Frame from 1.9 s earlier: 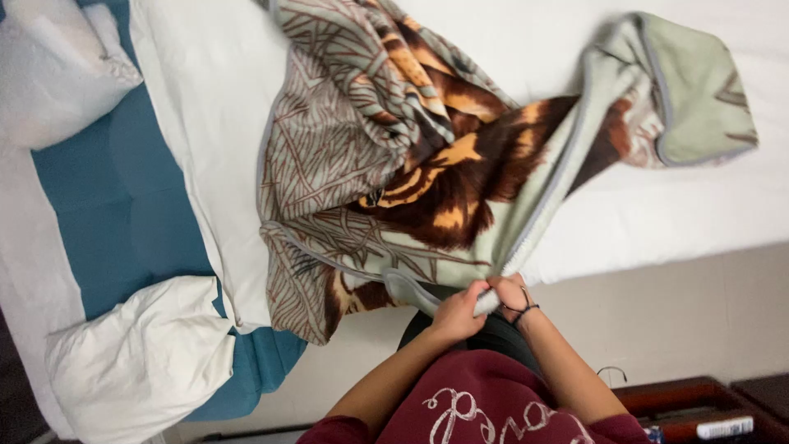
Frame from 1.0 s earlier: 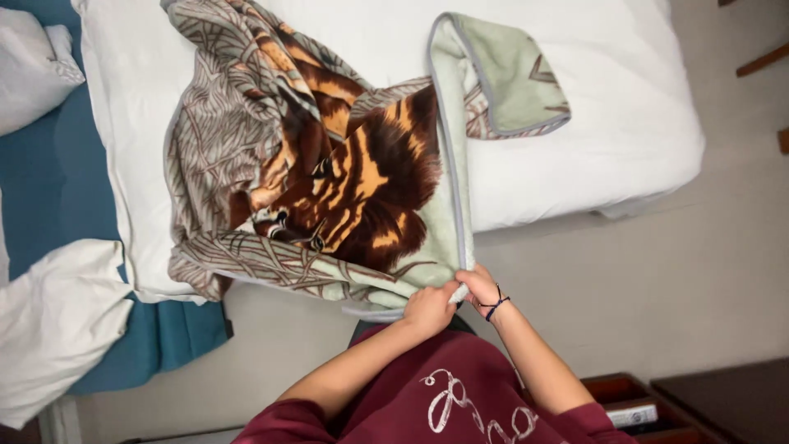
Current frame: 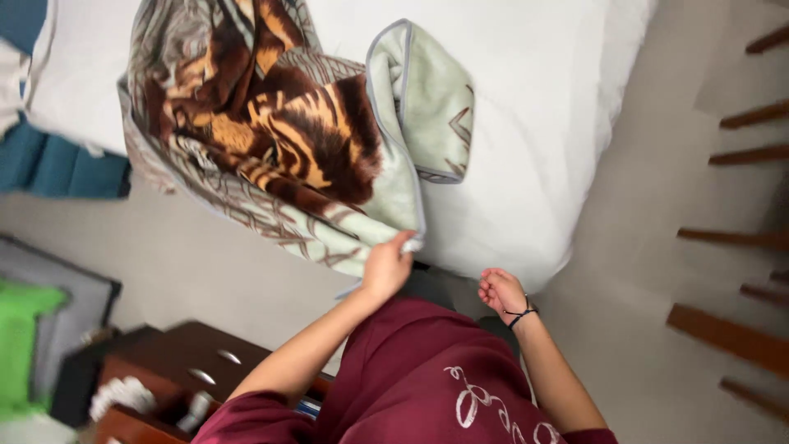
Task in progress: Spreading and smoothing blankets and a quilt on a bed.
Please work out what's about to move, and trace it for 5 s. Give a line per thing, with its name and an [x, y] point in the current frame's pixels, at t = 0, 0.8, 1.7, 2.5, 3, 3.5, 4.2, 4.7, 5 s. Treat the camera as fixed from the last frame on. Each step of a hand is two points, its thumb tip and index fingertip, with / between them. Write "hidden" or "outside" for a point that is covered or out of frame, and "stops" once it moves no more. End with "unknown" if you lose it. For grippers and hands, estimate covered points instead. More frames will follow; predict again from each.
lion-print fleece blanket: [271, 117] [504, 189] [422, 164] [443, 152] [441, 110] [438, 58] outside outside outside
left hand: [407, 252]/[414, 233] [635, 314]/[618, 292] [568, 177]/[550, 178] [447, 68]/[443, 76] [589, 29]/[567, 51] [648, 71]/[612, 87] [617, 83]/[606, 88] outside outside
right hand: [487, 275]/[484, 275] [672, 261]/[663, 260] [670, 84]/[662, 85] [615, 21]/[609, 26] [543, 65]/[537, 83] outside outside outside outside

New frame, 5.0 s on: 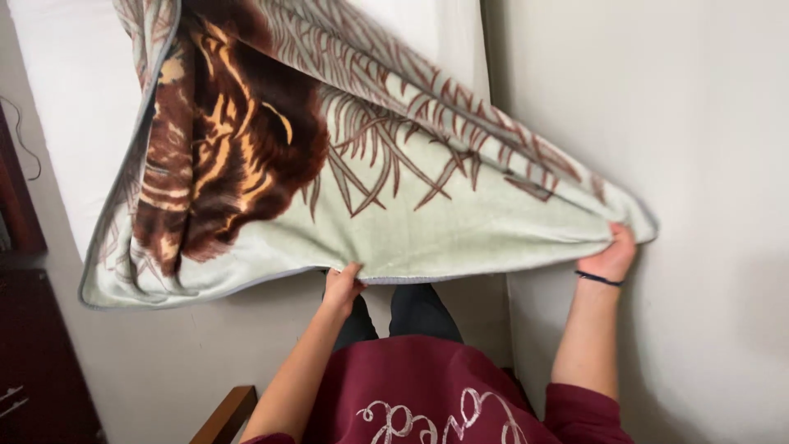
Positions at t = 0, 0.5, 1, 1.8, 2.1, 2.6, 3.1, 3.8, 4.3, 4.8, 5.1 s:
lion-print fleece blanket: [284, 105] [264, 89] [264, 89] [264, 89] [264, 89] [264, 89] [264, 89] [264, 89] [264, 89] [264, 89] outside
left hand: [359, 263]/[359, 261] [394, 275]/[394, 275] [332, 309]/[331, 300] [92, 413]/[90, 408] [11, 413]/[8, 408] outside outside outside outside outside outside
right hand: [612, 219]/[606, 183] [573, 244]/[567, 241] [450, 232]/[446, 215] [195, 274]/[184, 269] [122, 277]/[111, 266] [22, 268]/[14, 258] outside outside outside outside outside

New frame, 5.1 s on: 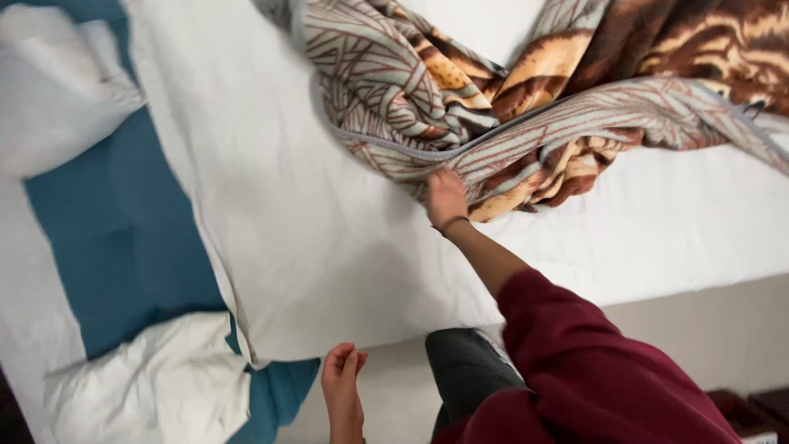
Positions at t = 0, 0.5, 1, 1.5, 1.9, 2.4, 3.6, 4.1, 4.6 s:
lion-print fleece blanket: [555, 86] [516, 103] [507, 120] [486, 201] [416, 213] [383, 233] [278, 231] [311, 250] [329, 215]
left hand: [355, 352]/[355, 346] [343, 323]/[346, 318] [358, 238]/[367, 237] [338, 223]/[355, 223] [186, 312]/[190, 302] outside [273, 333]/[252, 327] [293, 356]/[287, 352] [301, 353]/[296, 354]
right hand: [433, 188]/[430, 175] [401, 175]/[406, 174] [386, 293]/[387, 278] outside/[373, 439] outside [478, 421]/[463, 408] [244, 237]/[249, 216] unknown

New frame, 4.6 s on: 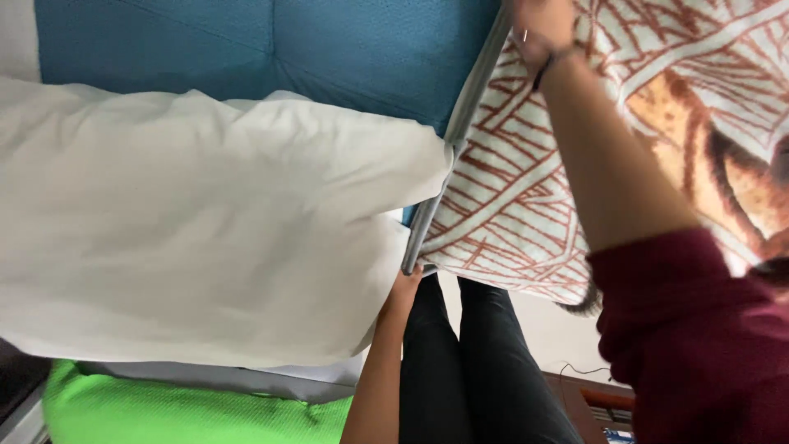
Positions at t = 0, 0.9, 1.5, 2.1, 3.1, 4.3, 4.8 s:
lion-print fleece blanket: [678, 136] [752, 151] [752, 151] [752, 151] outside outside outside
left hand: [421, 263]/[400, 252] [350, 276]/[349, 263] [612, 118]/[587, 91] outside outside outside outside

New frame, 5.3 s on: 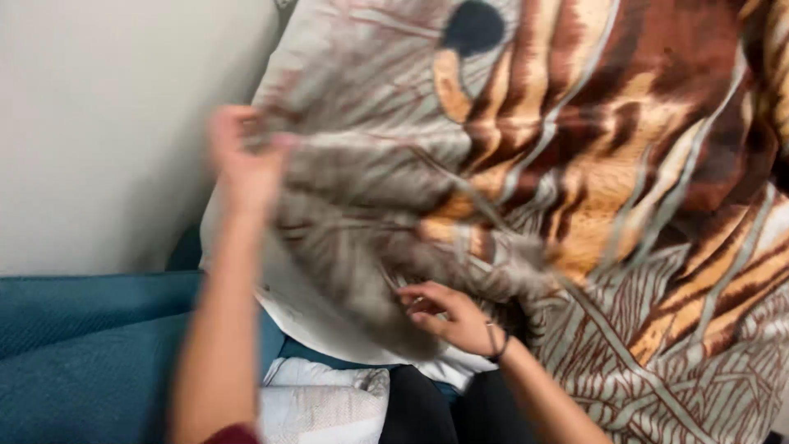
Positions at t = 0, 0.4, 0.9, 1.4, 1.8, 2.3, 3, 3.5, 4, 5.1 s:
lion-print fleece blanket: [579, 136] [549, 102] [530, 66] [541, 98] [497, 114] [498, 106] [547, 125] [509, 161] [516, 166] [587, 8]
left hand: [286, 139]/[253, 118] [210, 150]/[172, 120] [266, 54]/[253, 36] [251, 82]/[211, 75] [258, 112]/[230, 116] [183, 50]/[157, 5] [330, 101]/[341, 76] [256, 58]/[246, 58] [214, 92]/[182, 72] [612, 297]/[598, 275]
right hand: [418, 315]/[408, 288] [434, 299]/[423, 277] [460, 214]/[471, 184] [407, 190]/[416, 155] [414, 200]/[421, 159] [499, 219]/[498, 188] [571, 262]/[585, 247] [501, 340]/[493, 317] [523, 312]/[511, 283] outside

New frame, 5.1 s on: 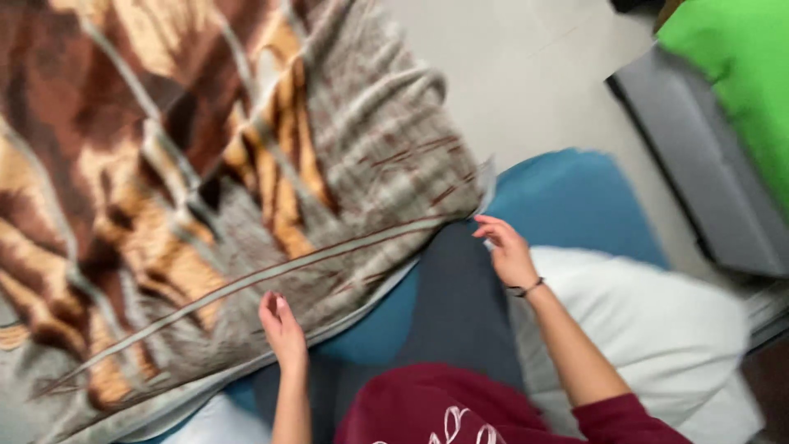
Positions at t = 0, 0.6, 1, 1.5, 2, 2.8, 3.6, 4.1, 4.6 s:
left hand: [281, 300]/[272, 293] [333, 163]/[306, 148] [284, 114]/[271, 102] outside outside outside outside outside outside
right hand: [502, 252]/[479, 234] [519, 108]/[505, 98] [504, 11]/outside outside outside outside outside outside outside

